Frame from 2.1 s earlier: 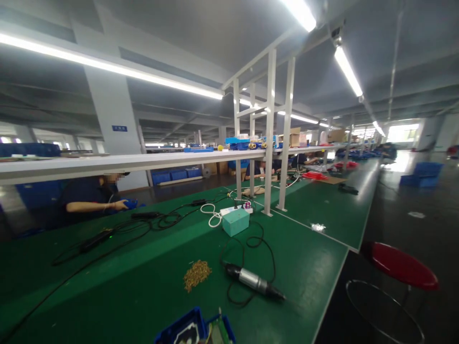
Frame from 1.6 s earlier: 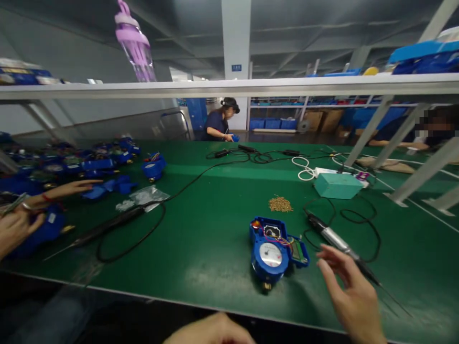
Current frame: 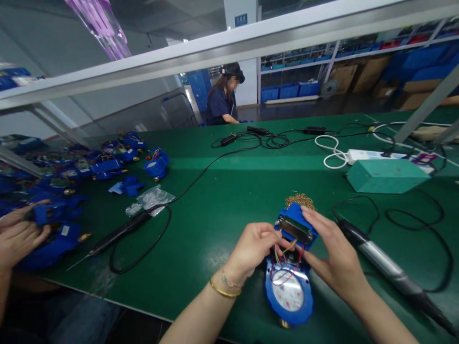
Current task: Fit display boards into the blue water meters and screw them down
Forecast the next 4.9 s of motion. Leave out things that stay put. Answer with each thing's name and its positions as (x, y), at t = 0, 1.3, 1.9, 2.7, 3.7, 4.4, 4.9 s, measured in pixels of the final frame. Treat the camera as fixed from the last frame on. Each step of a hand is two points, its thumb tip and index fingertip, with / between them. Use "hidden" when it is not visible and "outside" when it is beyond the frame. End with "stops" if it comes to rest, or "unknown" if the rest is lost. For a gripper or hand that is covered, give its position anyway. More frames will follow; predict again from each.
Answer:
LCD display board in blue holder: (297, 226) (299, 233) (300, 232) (301, 235) (305, 239) (302, 240) (302, 240)
left hand: (288, 235)/(282, 243) (293, 245)/(279, 250) (289, 244)/(278, 250) (292, 244)/(279, 251) (292, 246)/(283, 254) (292, 246)/(283, 255) (288, 243)/(281, 254)
right hand: (301, 240)/(303, 215) (305, 248)/(303, 228) (303, 248)/(304, 226) (304, 250)/(306, 228) stops

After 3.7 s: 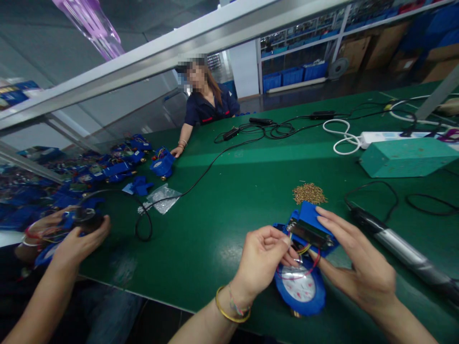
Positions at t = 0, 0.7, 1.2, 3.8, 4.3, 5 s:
LCD display board in blue holder: (313, 229) (310, 230) (309, 231) (288, 227) (288, 236) (288, 229)
blue water meter with white dial: (301, 277) (301, 277) (301, 277) (294, 257) (292, 270) (292, 270)
left hand: (298, 237)/(290, 245) (298, 237)/(290, 247) (294, 234)/(288, 246) (289, 246)/(286, 217) (285, 254)/(279, 220) (283, 248)/(280, 219)
right hand: (315, 243)/(318, 219) (313, 244)/(317, 217) (312, 244)/(316, 217) (328, 244)/(329, 207) (307, 248)/(304, 261) (298, 252)/(296, 249)

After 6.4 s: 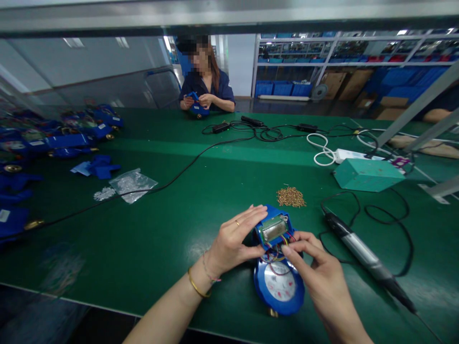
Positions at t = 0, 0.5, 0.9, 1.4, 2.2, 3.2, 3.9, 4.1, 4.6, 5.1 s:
LCD display board in blue holder: (273, 227) (272, 230) (271, 231) (276, 232) (283, 237) (280, 237) (281, 242) (281, 243) (280, 243) (278, 239)
left hand: (268, 246)/(271, 215) (270, 248)/(266, 215) (268, 250)/(262, 217) (275, 253)/(270, 220) (287, 264)/(283, 222) (293, 265)/(282, 224) (292, 264)/(285, 227) (292, 262)/(286, 226) (290, 263)/(285, 226) (289, 259)/(281, 223)
right hand: (284, 248)/(285, 257) (282, 245)/(282, 254) (279, 246)/(279, 255) (282, 241)/(279, 244) (281, 243)/(279, 243) (278, 244)/(279, 244) (322, 266)/(324, 260) (307, 263)/(308, 268) (307, 243)/(307, 252) (305, 243)/(305, 249)

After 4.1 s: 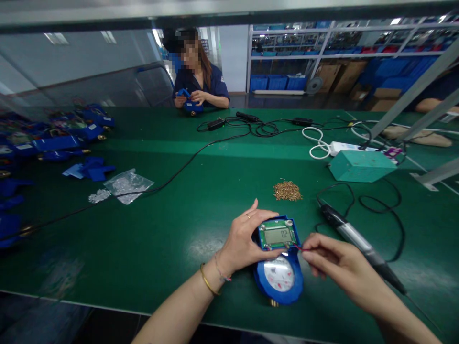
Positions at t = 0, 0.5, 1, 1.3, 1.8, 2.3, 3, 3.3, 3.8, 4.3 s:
LCD display board in blue holder: (278, 235) (277, 236) (274, 231) (275, 228) (274, 224) (275, 225) (275, 234) (276, 234) (281, 231) (287, 233)
left hand: (288, 253)/(282, 218) (286, 254)/(280, 218) (285, 250)/(277, 216) (288, 247)/(279, 214) (287, 242)/(274, 212) (288, 239)/(271, 212) (285, 259)/(283, 221) (286, 254)/(281, 219) (292, 252)/(284, 220) (300, 256)/(290, 220)
right hand: (302, 253)/(303, 258) (302, 234)/(303, 243) (300, 234)/(300, 240) (298, 234)/(295, 239) (280, 250)/(282, 229) (280, 241)/(283, 247) (281, 234)/(283, 249) (284, 237)/(282, 250) (289, 244)/(280, 241) (292, 245)/(287, 240)

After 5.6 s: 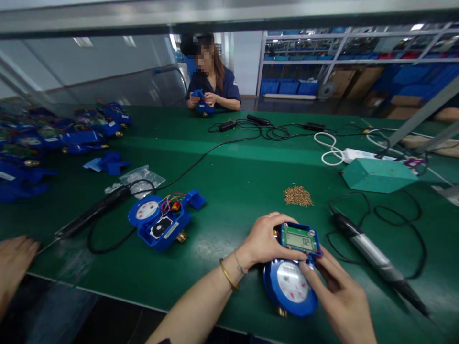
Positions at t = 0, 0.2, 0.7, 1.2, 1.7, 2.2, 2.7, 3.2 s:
LCD display board in blue holder: (300, 240) (298, 239) (295, 235) (292, 236) (292, 234) (292, 235) (296, 238) (295, 240)
left hand: (311, 263)/(302, 229) (309, 261)/(300, 228) (306, 257)/(298, 225) (300, 256)/(298, 226) (298, 253)/(294, 225) (298, 254)/(294, 225) (301, 266)/(300, 226) (295, 265)/(298, 226)
right hand: (303, 266)/(304, 248) (310, 266)/(307, 251) (306, 248)/(308, 256) (304, 237)/(304, 246) (318, 255)/(311, 252) (317, 248)/(308, 252) (315, 255)/(310, 244) (308, 249)/(308, 224)

